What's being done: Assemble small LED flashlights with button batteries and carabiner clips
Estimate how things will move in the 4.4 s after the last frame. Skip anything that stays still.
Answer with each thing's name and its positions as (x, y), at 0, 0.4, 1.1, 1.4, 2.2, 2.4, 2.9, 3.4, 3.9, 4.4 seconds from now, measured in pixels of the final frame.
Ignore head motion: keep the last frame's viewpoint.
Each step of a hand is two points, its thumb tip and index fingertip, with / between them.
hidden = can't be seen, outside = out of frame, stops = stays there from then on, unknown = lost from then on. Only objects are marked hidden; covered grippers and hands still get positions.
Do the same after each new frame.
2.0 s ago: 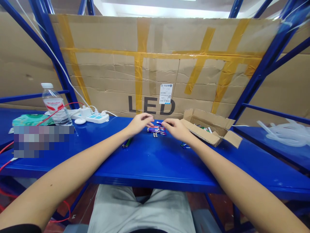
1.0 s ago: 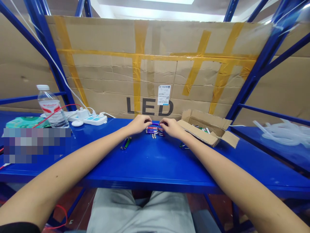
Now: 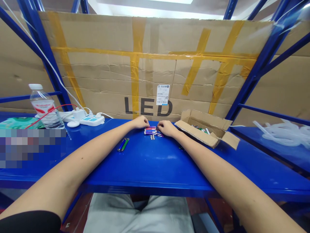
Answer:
green mini flashlight: (124, 145) (124, 145) (124, 145) (123, 148) (146, 152) (152, 153) (157, 132) (158, 131) (157, 133) (156, 134)
left hand: (149, 126)/(150, 127) (148, 126)/(150, 127) (128, 136)/(127, 138) (128, 137)/(128, 139) (133, 138)/(133, 139) (139, 144)/(138, 145) (150, 138)/(153, 140) (149, 139)/(152, 141) (144, 139)/(149, 140) (142, 140)/(143, 142)
right hand: (159, 126)/(157, 128) (158, 126)/(155, 128) (129, 151)/(125, 145) (126, 152)/(123, 145) (131, 153)/(133, 153) (156, 156)/(155, 154) (159, 134)/(155, 134) (160, 133)/(157, 133) (159, 138)/(157, 137) (158, 139)/(156, 138)

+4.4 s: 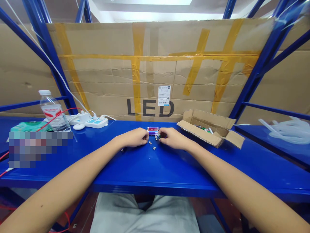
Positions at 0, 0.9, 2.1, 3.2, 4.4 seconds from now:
silver button battery: (151, 144) (151, 144) (151, 144) (149, 144) (156, 137)
left hand: (145, 141)/(146, 142) (153, 134)/(158, 133) (147, 141)/(151, 142) (147, 145)/(148, 146) (155, 139)/(160, 139)

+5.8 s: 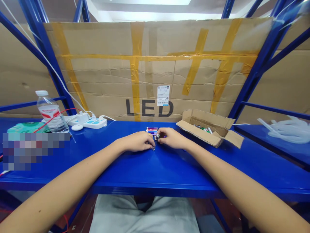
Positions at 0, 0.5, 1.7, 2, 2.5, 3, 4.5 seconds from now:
small metal flashlight end cap: (154, 148) (154, 148) (154, 148) (151, 133) (153, 131) stops
left hand: (151, 147)/(155, 150) (147, 143)/(149, 144) (153, 149)/(154, 151) (150, 134)/(152, 135) (153, 132)/(153, 131) stops
right hand: (161, 140)/(158, 139) (160, 141)/(158, 139) (157, 136)/(158, 133) (157, 137)/(157, 136) (156, 132)/(153, 133) (160, 133)/(158, 133) (158, 132)/(157, 133)

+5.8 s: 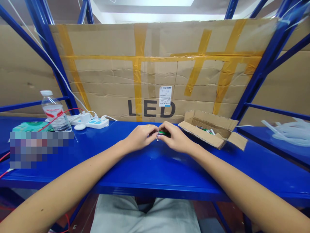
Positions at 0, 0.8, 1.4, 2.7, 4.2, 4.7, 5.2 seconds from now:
green mini flashlight: (161, 133) (160, 132) (160, 132) (152, 127) (142, 125) (144, 125) (148, 123)
green carabiner clip: hidden hidden hidden hidden (182, 166) (181, 173) (162, 155)
blue carabiner clip: hidden hidden (188, 151) hidden (165, 143) stops
left hand: (157, 134)/(158, 134) (157, 134)/(158, 135) (157, 135)/(158, 135) (149, 119)/(148, 120) (143, 114)/(143, 117) (146, 116)/(146, 118) (152, 124)/(150, 123)
right hand: (160, 135)/(160, 134) (163, 133)/(160, 136) (161, 135)/(160, 138) (173, 152)/(172, 152) (166, 154)/(168, 153) (185, 175)/(182, 168) (167, 156)/(166, 156)

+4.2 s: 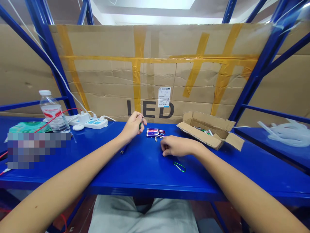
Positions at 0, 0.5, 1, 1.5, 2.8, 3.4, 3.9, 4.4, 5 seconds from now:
green mini flashlight: (141, 126) (143, 125) (147, 123) (151, 139) (155, 131) (155, 129) (156, 128) (157, 130) (157, 131)
green carabiner clip: (180, 166) (179, 173) (160, 155) (159, 142) (160, 133) (160, 131) (161, 135) (162, 137) (164, 139)
left hand: (141, 115)/(142, 117) (144, 117)/(145, 119) (151, 124)/(149, 123) (157, 146)/(157, 146) (156, 132)/(155, 127) (153, 130)/(153, 129) (154, 127)/(153, 128) (154, 127)/(154, 129) (137, 108)/(150, 116)
right hand: (165, 154)/(166, 153) (183, 175)/(180, 168) (165, 156)/(164, 156) (162, 148)/(162, 148) (162, 131)/(163, 133) (162, 127)/(162, 131) (158, 130)/(158, 135) (160, 129)/(159, 136) (157, 131)/(164, 134)

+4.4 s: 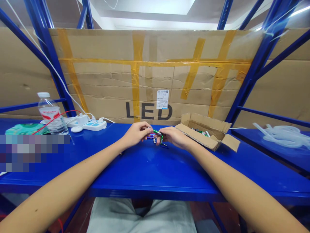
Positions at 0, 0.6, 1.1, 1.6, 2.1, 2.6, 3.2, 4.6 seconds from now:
left hand: (153, 129)/(152, 131) (136, 111)/(149, 118) (136, 111)/(149, 120) stops
right hand: (158, 131)/(157, 138) (155, 133)/(163, 136) stops

